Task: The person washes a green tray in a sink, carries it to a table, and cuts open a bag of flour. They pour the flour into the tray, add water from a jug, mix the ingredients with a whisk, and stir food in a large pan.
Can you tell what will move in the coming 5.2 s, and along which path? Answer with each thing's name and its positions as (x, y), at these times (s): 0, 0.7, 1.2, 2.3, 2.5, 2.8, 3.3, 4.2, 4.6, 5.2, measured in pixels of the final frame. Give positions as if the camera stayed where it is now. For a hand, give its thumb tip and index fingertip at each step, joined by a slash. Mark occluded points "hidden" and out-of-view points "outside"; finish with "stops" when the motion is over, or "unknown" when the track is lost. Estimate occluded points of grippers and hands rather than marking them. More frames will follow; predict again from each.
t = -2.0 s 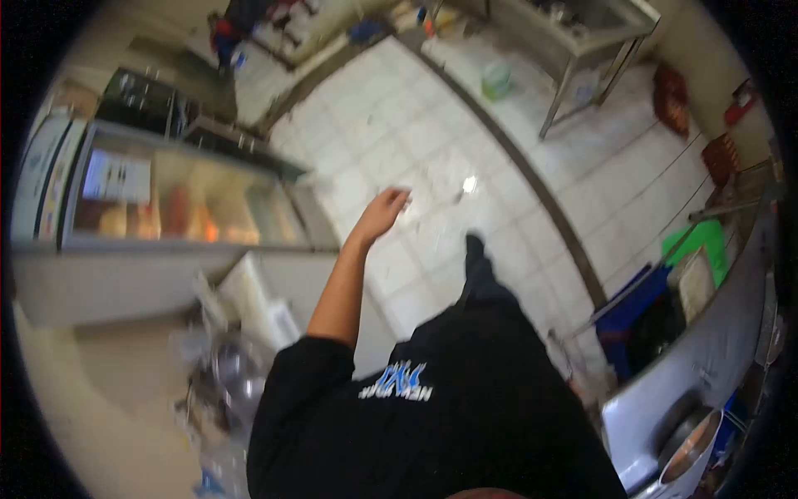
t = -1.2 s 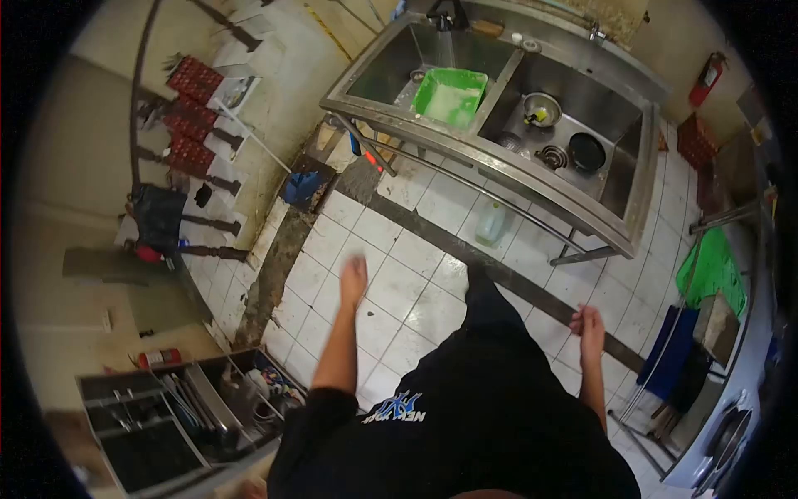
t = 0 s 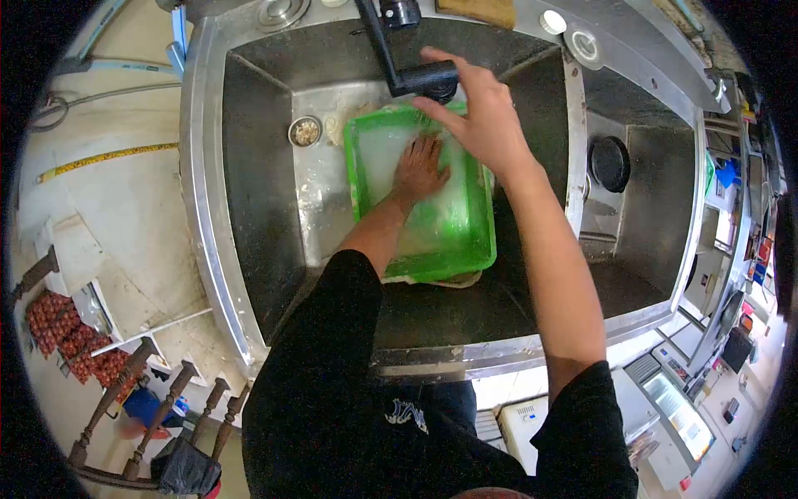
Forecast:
green plastic tray: (420, 193) (394, 202) (415, 192) (422, 167) (438, 169) (434, 167) (463, 157) (579, 184) (561, 206) (403, 203)
left hand: (447, 170)/(440, 142) (429, 172)/(421, 154) (433, 237)/(426, 223) (466, 203)/(451, 163) (445, 167)/(437, 139) (453, 202)/(465, 167) (389, 166)/(381, 138) (477, 152)/(466, 127) (447, 151)/(432, 145) (414, 137)/(390, 110)
right hand: (422, 109)/(445, 61) (463, 228)/(470, 216) (458, 223)/(472, 224) (460, 204)/(465, 201) (471, 205)/(475, 195) (464, 202)/(468, 198) (480, 198)/(489, 198) (529, 290)/(536, 307) (545, 274)/(553, 293) (468, 218)/(465, 207)

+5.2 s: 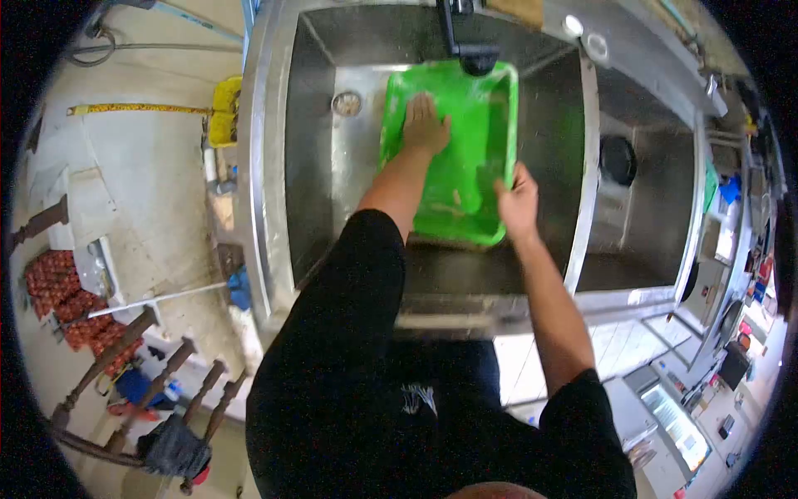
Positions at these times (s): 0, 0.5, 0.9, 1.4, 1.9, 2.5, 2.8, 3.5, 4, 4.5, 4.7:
green plastic tray: (451, 152) (456, 139) (465, 143) (499, 137) (513, 138) (504, 140) (500, 139) (461, 132) (429, 108) (428, 122) (429, 119)
left hand: (447, 118)/(427, 93) (462, 113)/(445, 97) (437, 136)/(437, 125) (454, 104)/(443, 93) (461, 97)/(455, 96) (456, 96)/(435, 97) (462, 96)/(433, 69) (445, 135)/(440, 118) (482, 185)/(485, 178) (429, 172)/(423, 168) (431, 164)/(423, 161)
right hand: (498, 182)/(496, 173) (495, 166)/(499, 159) (510, 165)/(520, 162) (519, 180)/(532, 179) (533, 183)/(546, 188) (524, 189)/(538, 196) (520, 189)/(532, 193) (501, 145)/(508, 143) (470, 157)/(484, 149) (474, 60)/(451, 49) (466, 52)/(443, 48)

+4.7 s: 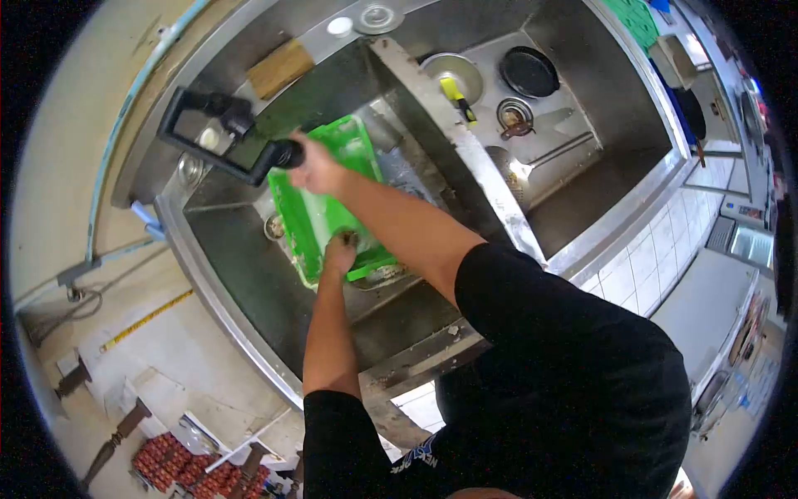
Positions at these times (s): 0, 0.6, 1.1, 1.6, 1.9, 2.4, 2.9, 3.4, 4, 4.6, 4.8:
green plastic tray: (329, 200) (346, 197) (336, 202) (340, 192) (334, 207) (342, 203) (335, 208) (332, 208) (337, 206) (364, 212) (343, 229)
left hand: (356, 234)/(353, 232) (282, 157)/(296, 159) (320, 136)/(319, 144) (344, 93)/(337, 117) (375, 122)/(369, 137) (366, 168)/(355, 155) (350, 152)/(341, 140) (356, 174)/(341, 158) (363, 161)/(345, 143) (369, 168)/(354, 154) (350, 176)/(335, 174)
right hand: (294, 140)/(279, 153) (727, 289)/(595, 469) (536, 309)/(492, 299) (698, 229)/(512, 318) (713, 254)/(593, 347) (385, 212)/(405, 194) (380, 188)/(382, 174) (365, 179)/(370, 171) (369, 194)/(366, 172) (396, 191)/(390, 173) (375, 203)/(369, 193)

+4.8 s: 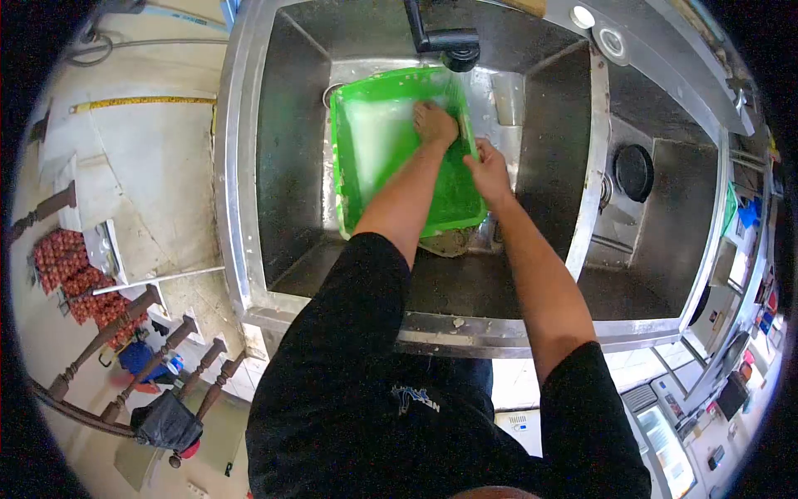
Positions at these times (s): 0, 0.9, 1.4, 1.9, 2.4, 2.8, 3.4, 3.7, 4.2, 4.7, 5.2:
green plastic tray: (405, 152) (400, 137) (394, 133) (493, 142) (580, 122) (609, 128) (546, 157) (476, 189) (470, 172) (461, 166) (464, 159)
clump of white dough scraps: hidden hidden hidden (385, 72) (385, 72) (385, 72) (385, 72) (382, 65) (388, 69) (340, 53) (348, 68)
left hand: (445, 113)/(433, 101) (468, 108)/(456, 108) (469, 113)/(456, 117) (466, 163)/(469, 133) (475, 144)/(472, 120) (527, 124)/(515, 108) (438, 133)/(441, 110) (427, 84)/(401, 52) (404, 87)/(402, 73) (351, 59)/(335, 53) (348, 74)/(344, 70)
right hand: (463, 159)/(463, 145) (455, 146)/(461, 130) (451, 140)/(457, 128) (504, 185)/(532, 141) (547, 232)/(589, 210) (539, 260)/(586, 246) (569, 245)/(619, 209) (527, 241)/(560, 198) (510, 218)/(537, 184) (515, 201)/(539, 173) (519, 196)/(546, 168)

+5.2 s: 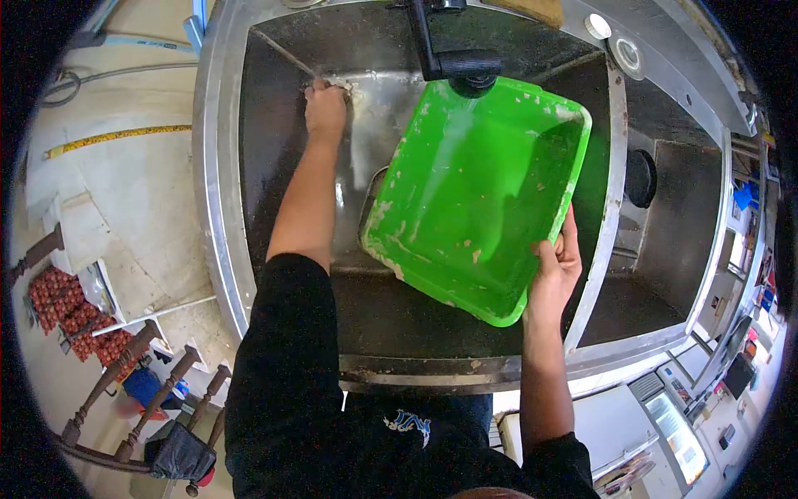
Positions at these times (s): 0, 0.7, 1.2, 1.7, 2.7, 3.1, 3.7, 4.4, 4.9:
green plastic tray: (476, 197) (595, 206) (639, 217) (643, 232) (503, 198) (400, 163) (387, 145) (499, 180) (708, 209)
left hand: (335, 94)/(331, 90) (375, 109)/(370, 96) (400, 105)/(396, 89) (485, 102)/(476, 100) (369, 179)/(362, 171) (345, 163)/(362, 164) (325, 220)/(326, 188) (378, 161)/(385, 153) (502, 77)/(505, 106)
right hand: (538, 239)/(564, 203) (594, 339)/(650, 320) (587, 378)/(646, 376) (611, 372)/(663, 373) (548, 274)/(585, 238) (480, 172)/(475, 145) (452, 81)/(446, 74) (556, 234)/(568, 245) (649, 337)/(663, 349)

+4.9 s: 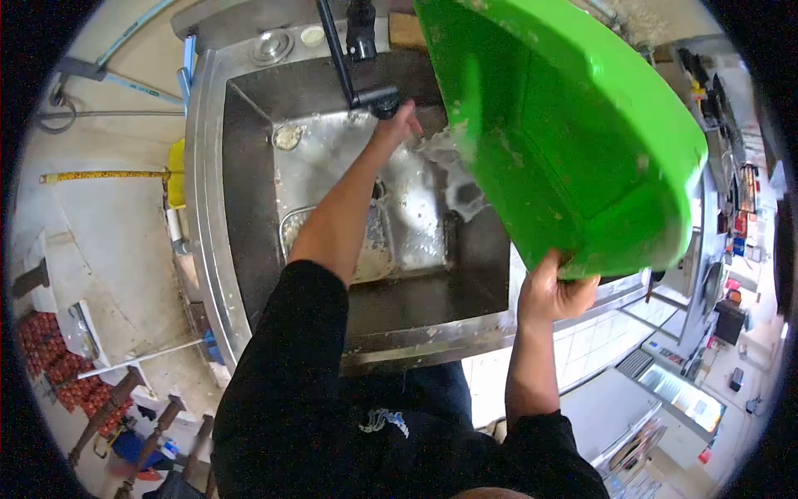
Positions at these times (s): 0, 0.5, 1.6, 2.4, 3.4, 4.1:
green plastic tray: (561, 131) (530, 152) (542, 161) (489, 125) (475, 145) (460, 142)
left hand: (412, 101)/(418, 123) (405, 209)/(391, 160) (407, 202)/(409, 182) (397, 139)/(406, 136) (395, 131)/(391, 118) (407, 150)/(383, 115)
right hand: (555, 243)/(569, 245) (576, 221)/(589, 214) (551, 270)/(556, 264) (514, 207)/(521, 220) (410, 254)/(421, 260) (395, 253)/(406, 254)

